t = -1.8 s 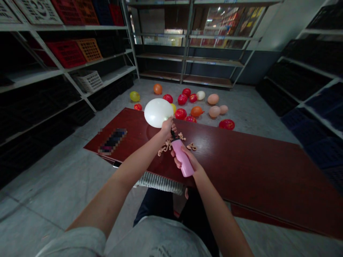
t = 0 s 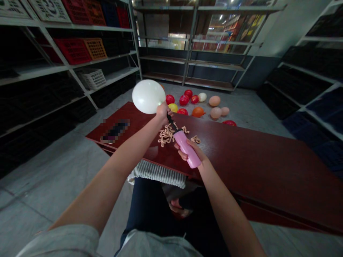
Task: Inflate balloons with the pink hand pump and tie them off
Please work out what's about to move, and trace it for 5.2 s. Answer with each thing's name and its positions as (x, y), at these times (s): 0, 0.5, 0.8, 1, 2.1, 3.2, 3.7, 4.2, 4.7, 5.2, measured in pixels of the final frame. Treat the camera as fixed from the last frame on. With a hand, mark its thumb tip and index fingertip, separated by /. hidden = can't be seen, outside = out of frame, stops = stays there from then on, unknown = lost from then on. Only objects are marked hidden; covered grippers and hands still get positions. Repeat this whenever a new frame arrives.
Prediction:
pale green balloon: (148, 96) (139, 80) (158, 75) (172, 83) (117, 113) (113, 105) (118, 105) (151, 95) (117, 97) (121, 103)
pink hand pump: (186, 147) (189, 150) (193, 150) (193, 151) (198, 143) (194, 144) (201, 144) (200, 143) (194, 145) (200, 143)
left hand: (166, 101)/(166, 108) (158, 81)/(158, 92) (176, 91)/(175, 105) (183, 107)/(180, 117) (147, 105)/(152, 116) (147, 106)/(149, 118) (148, 99)/(153, 113) (176, 114)/(179, 126) (150, 109)/(150, 120) (147, 98)/(153, 111)
right hand: (186, 140)/(178, 142) (191, 142)/(181, 145) (195, 141)/(182, 140) (193, 141)/(182, 141) (197, 147)/(201, 140) (194, 147)/(198, 139) (196, 147)/(202, 141) (196, 145)/(203, 140) (193, 148)/(198, 140) (195, 146)/(202, 140)

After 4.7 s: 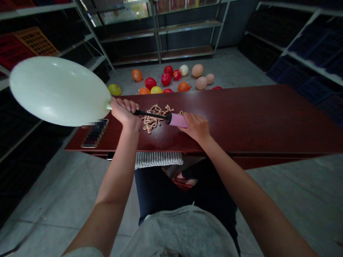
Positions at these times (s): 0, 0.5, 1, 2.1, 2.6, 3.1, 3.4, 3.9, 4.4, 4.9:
pale green balloon: (60, 91) (65, 96) (114, 78) (71, 87) (115, 75) (67, 91) (45, 91) (86, 55) (95, 90) (51, 97)
pink hand pump: (178, 121) (184, 117) (186, 114) (186, 114) (188, 113) (179, 119) (179, 118) (188, 112) (182, 116) (178, 119)
left hand: (116, 96)/(120, 108) (102, 82)/(116, 97) (151, 86)/(160, 99) (102, 74)/(117, 91) (152, 83)/(164, 93) (120, 92)/(124, 103) (94, 86)/(102, 100) (140, 71)/(150, 88) (143, 86)/(151, 102) (97, 89)/(106, 105)
right hand: (180, 125)/(183, 115) (182, 122)/(187, 113) (183, 119)/(190, 112) (182, 121)/(188, 112) (183, 117)/(191, 110) (180, 123)/(185, 114) (180, 123)/(184, 114) (183, 118)/(191, 111) (180, 121)/(187, 113) (180, 124)/(182, 115)

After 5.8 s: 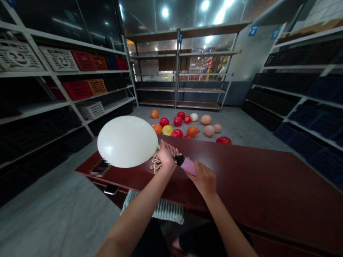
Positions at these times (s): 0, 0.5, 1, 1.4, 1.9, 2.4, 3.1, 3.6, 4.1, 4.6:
pale green balloon: (128, 141) (107, 144) (101, 122) (147, 131) (112, 141) (95, 124) (140, 131) (112, 131) (95, 131) (144, 119)
left hand: (164, 138)/(167, 151) (133, 137)/(134, 148) (146, 127)/(152, 141) (169, 134)/(175, 148) (145, 140)/(147, 150) (133, 127)/(138, 140) (167, 134)/(171, 146) (140, 132)/(142, 143) (141, 125)/(148, 138) (171, 134)/(174, 146)

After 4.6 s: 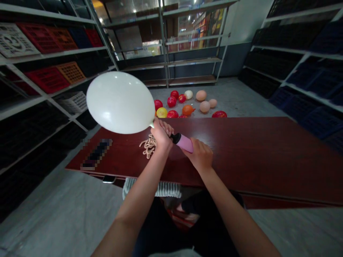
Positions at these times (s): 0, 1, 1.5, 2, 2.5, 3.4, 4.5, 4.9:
pale green balloon: (121, 102) (53, 131) (128, 92) (110, 126) (54, 131) (106, 116) (83, 131) (117, 125)
pink hand pump: (185, 143) (180, 148) (190, 142) (181, 146) (178, 148) (182, 146) stops
left hand: (158, 116)/(162, 130) (111, 114)/(121, 128) (161, 112)/(168, 126) (142, 119)/(145, 129) (107, 121)/(114, 133) (150, 124)/(156, 136) (131, 119)/(140, 133) (149, 122)/(157, 137)

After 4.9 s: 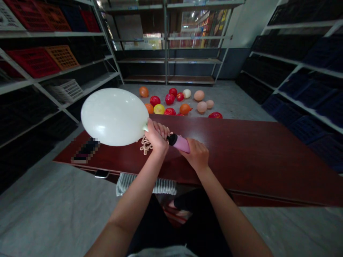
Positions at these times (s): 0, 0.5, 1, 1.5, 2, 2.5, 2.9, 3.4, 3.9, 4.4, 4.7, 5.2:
pale green balloon: (115, 117) (61, 132) (43, 122) (122, 99) (57, 129) (59, 101) (97, 102) (110, 103) (47, 106) (88, 98) (125, 80) (82, 100)
pink hand pump: (181, 143) (176, 147) (181, 145) (185, 141) (178, 146) (179, 147) (186, 142) (182, 141) (177, 146) (184, 142) (189, 139) (180, 143)
left hand: (149, 117)/(157, 133) (112, 116)/(121, 132) (105, 106)/(119, 125) (155, 111)/(164, 127) (128, 114)/(136, 129) (100, 106)/(110, 123) (138, 98)/(147, 115) (152, 111)/(157, 124) (108, 108)/(115, 124) (126, 94)/(135, 111) (161, 102)/(168, 120) (143, 110)/(148, 123)

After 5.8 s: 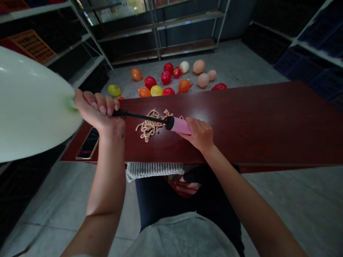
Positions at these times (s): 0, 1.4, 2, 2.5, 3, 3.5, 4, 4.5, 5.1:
pale green balloon: (33, 106) outside (7, 103) (56, 95) outside (60, 96) (67, 72) (29, 99) (18, 61)
pink hand pump: (181, 126) (175, 129) (163, 124) (162, 117) (171, 122) (177, 120) (175, 120) (174, 121) (176, 110)
left hand: (76, 88)/(91, 106) (90, 85)/(100, 99) (105, 89)/(113, 105) (113, 88)/(120, 101) (90, 79)/(99, 94) (119, 87)/(128, 100) (138, 94)/(145, 108) (99, 87)/(105, 100) (106, 67)/(120, 82)
right hand: (178, 131)/(184, 119) (177, 134)/(183, 122) (169, 130)/(173, 119) (167, 124)/(172, 115) (180, 125)/(181, 119) (181, 126)/(183, 118) (180, 126)/(181, 117) (180, 125)/(181, 117) (178, 118)/(183, 108)

